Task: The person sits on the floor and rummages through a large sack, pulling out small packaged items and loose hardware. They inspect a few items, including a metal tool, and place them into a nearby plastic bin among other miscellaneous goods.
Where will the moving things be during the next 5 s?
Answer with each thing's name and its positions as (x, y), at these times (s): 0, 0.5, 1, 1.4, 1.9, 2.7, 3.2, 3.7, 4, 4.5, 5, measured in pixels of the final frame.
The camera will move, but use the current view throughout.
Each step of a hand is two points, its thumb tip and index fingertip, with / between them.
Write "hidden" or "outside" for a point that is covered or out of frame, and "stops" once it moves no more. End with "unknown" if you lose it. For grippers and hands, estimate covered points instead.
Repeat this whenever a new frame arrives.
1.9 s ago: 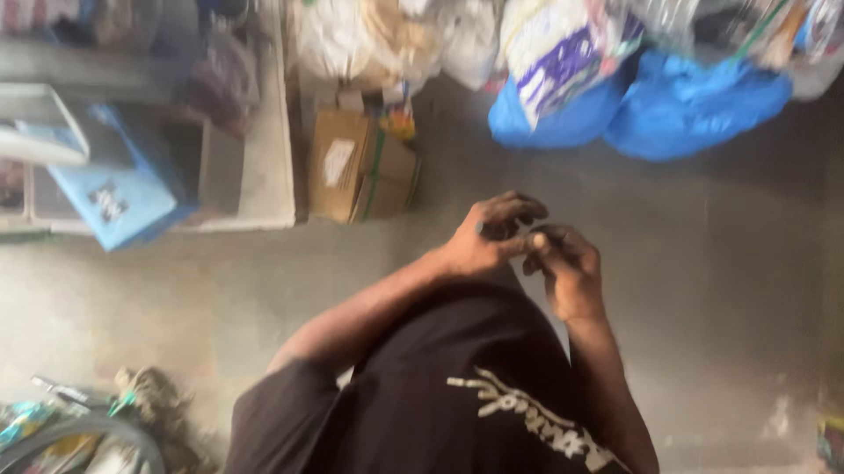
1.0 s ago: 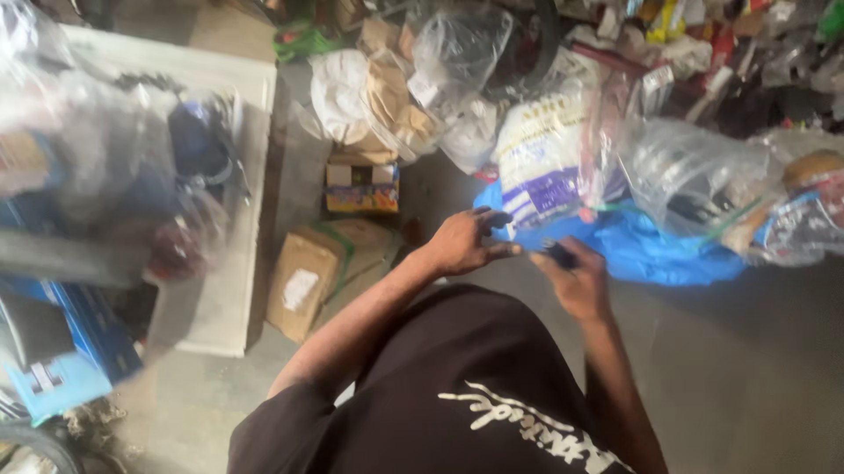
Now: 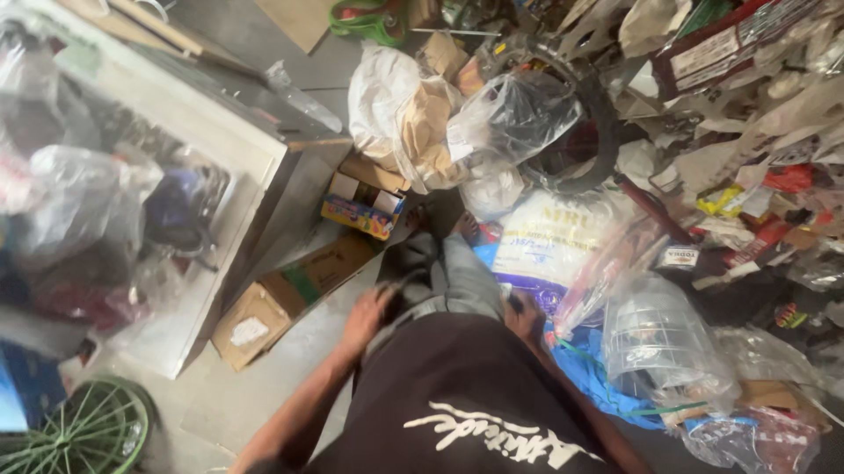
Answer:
black metal axle: hidden hidden hidden hidden hidden hidden (459, 113) (432, 111) (427, 107) (424, 101) (403, 103)
black saddle in clear bag: (520, 121) (520, 121) (543, 127) (538, 122) (551, 121) (540, 113) (528, 115) stops
left hand: (385, 312)/(394, 286) (432, 174)/(432, 153) (430, 129)/(421, 116) (428, 129)/(419, 118) (430, 130)/(420, 119) (462, 138)/(459, 122) (457, 119)/(457, 109) (432, 104)/(436, 106) (423, 98)/(426, 99) (419, 88)/(422, 88) (401, 91)/(403, 94)
right hand: (501, 307)/(507, 299) (502, 188)/(499, 175) (509, 159)/(521, 155) (506, 153)/(532, 137) (513, 148)/(540, 126) (504, 122)/(513, 120) (462, 119)/(462, 109) (436, 120)/(438, 112) (440, 119)/(442, 116) (438, 118)/(441, 117) (476, 115)/(476, 109)

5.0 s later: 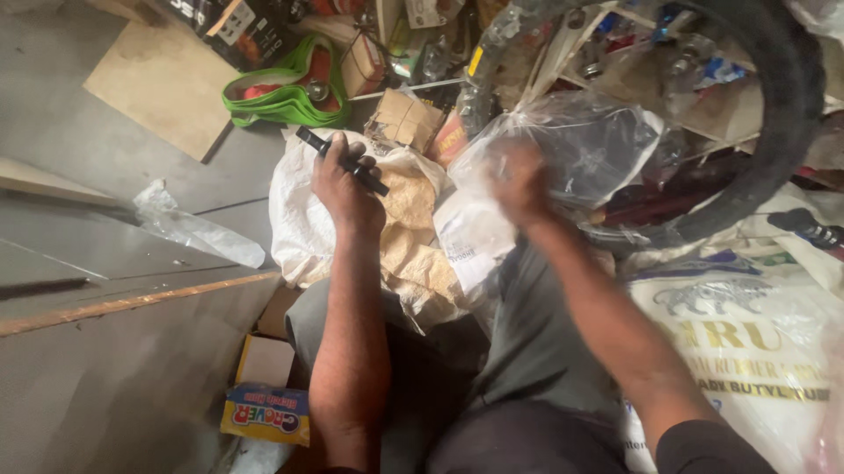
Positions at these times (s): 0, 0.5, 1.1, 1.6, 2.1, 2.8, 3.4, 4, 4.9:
black metal axle: (343, 161) (399, 193) (411, 239) (414, 227) (422, 227) (412, 217) stops
plastic-wrapped black tire: (644, 99) (628, 92) (624, 101) (602, 188) (723, 234) (781, 377) (671, 417) stops
left hand: (334, 135)/(340, 143) (399, 171)/(399, 173) (408, 223)/(419, 221) (407, 204)/(417, 209) (419, 206)/(425, 214) (412, 197)/(416, 207) (419, 195)/(423, 203) (422, 195)/(425, 199) (426, 201)/(426, 204)
right hand: (489, 162)/(488, 149) (720, 49)/outside (646, 10)/outside (617, 207)/(667, 148) (756, 314)/(818, 310) (641, 244)/(657, 240) (491, 213)/(508, 208) (493, 206)/(507, 196) (507, 154)/(516, 139)

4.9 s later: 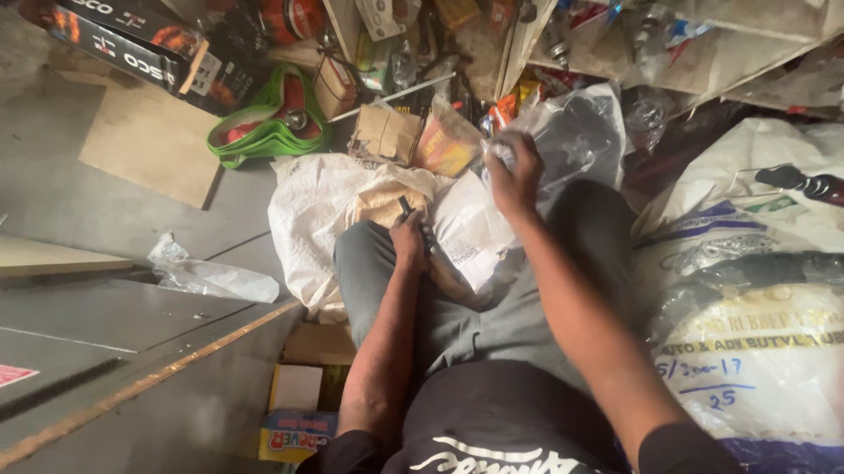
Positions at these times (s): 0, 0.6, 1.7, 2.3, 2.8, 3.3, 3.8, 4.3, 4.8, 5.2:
black metal axle: (413, 225) (407, 211) (409, 213) (396, 218) (408, 208) (436, 214) (459, 216) (469, 224) stops
axle in cloudy plastic sleeve: hidden hidden (460, 47) (527, 196) (496, 223) (483, 252) (541, 283) (553, 289) (534, 283) (531, 275)
left hand: (420, 212)/(420, 215) (416, 201)/(418, 203) (410, 199)/(413, 201) (399, 222)/(394, 203) (418, 207)/(412, 192) (441, 204)/(435, 190) (463, 213)/(451, 188) (473, 226)/(461, 188) stops
right hand: (489, 156)/(495, 139) (450, 120)/(456, 122) (492, 145)/(489, 111) (478, 219)/(458, 190) (474, 206)/(462, 204) (461, 235)/(451, 215) (492, 250)/(477, 222) (501, 248)/(486, 218) (506, 247)/(492, 212) (506, 245)/(491, 213)

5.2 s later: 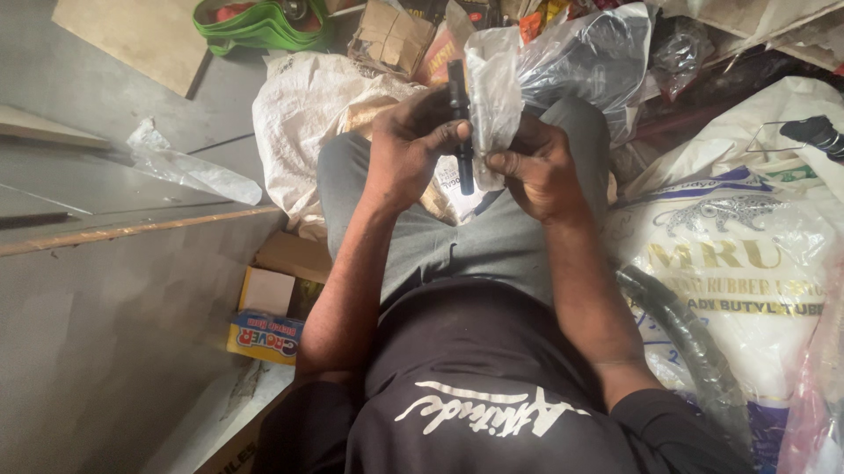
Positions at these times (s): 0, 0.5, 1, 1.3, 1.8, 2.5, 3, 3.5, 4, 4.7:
black metal axle: (462, 126) (403, 168) (410, 155) (411, 153) (415, 151) stops
axle in cloudy plastic sleeve: (492, 105) (432, 138) (484, 55) outside outside stops
long thin metal rod: outside outside outside outside outside outside (383, 9) (386, 3) (384, 12) (373, 6)
left hand: (464, 126)/(457, 89) (404, 143)/(411, 142) (412, 141)/(415, 142) (413, 139)/(417, 143) (412, 134)/(420, 135) stops
right hand: (494, 158)/(485, 122) (447, 148)/(443, 148) (501, 73)/(494, 70) (471, 53)/(473, 45) outside outside outside outside (463, 7)/outside outside

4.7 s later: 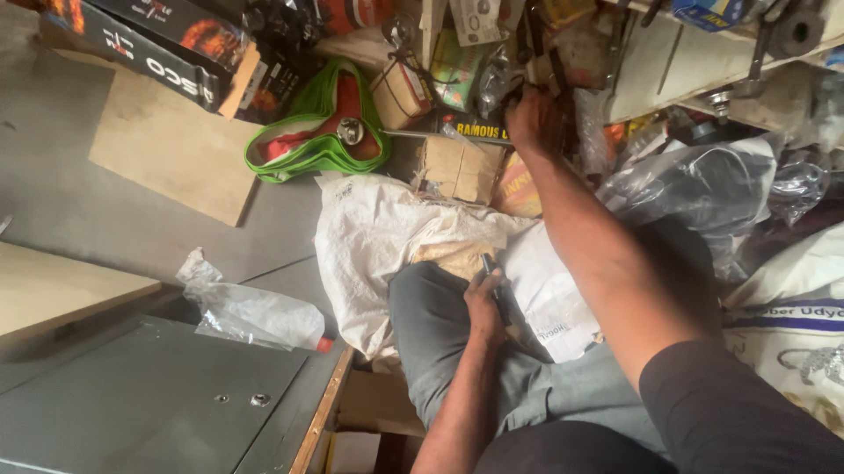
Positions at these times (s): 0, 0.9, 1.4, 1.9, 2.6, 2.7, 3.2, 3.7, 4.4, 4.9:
small clear bag of metal parts: (496, 82) (495, 78) (486, 70) (508, 86) (533, 110) (538, 119) (552, 137) (548, 127) (589, 64) (589, 64)
right hand: (509, 99)/(516, 92) (492, 101)/(510, 74) (474, 82)/(488, 76) (517, 100)/(513, 77) (539, 132)/(542, 102) (542, 141)/(544, 107) (566, 177)/(554, 131) (556, 161)/(550, 144) (566, 110)/(565, 109) (504, 97)/(514, 100)

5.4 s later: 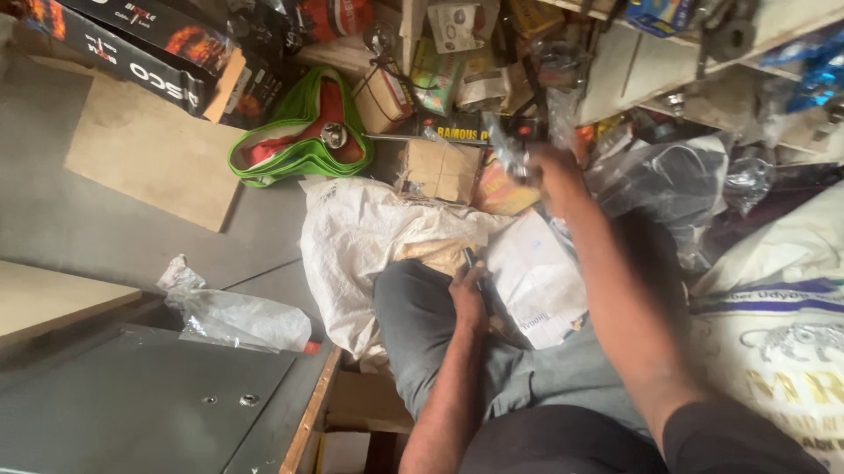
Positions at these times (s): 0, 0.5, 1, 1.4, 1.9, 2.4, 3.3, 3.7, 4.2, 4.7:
black metal axle: (477, 276) (465, 276) (529, 293) (489, 286) (527, 326) (629, 369) (629, 367) (572, 366) (461, 414) (458, 322)
silver axle in clear sleeve: (508, 147) (490, 293) (578, 279) (541, 323) (607, 322) (653, 345) (641, 337) (565, 374) (479, 426) (458, 337)
left hand: (479, 268)/(485, 265) (486, 276)/(479, 260) (550, 309)/(525, 250) (500, 284)/(473, 250) (514, 313)/(531, 301) (626, 374)/(629, 322) (628, 372)/(626, 319) (570, 335)/(565, 333) (440, 397)/(450, 401) (464, 310)/(469, 312)
right hand: (532, 160)/(526, 155) (515, 327)/(506, 317) (569, 338)/(554, 321) (562, 354)/(545, 336) (622, 364)/(603, 344) (671, 381)/(648, 355) (657, 373)/(639, 347) (605, 399)/(600, 375) (501, 296)/(513, 276) (503, 290)/(509, 287)

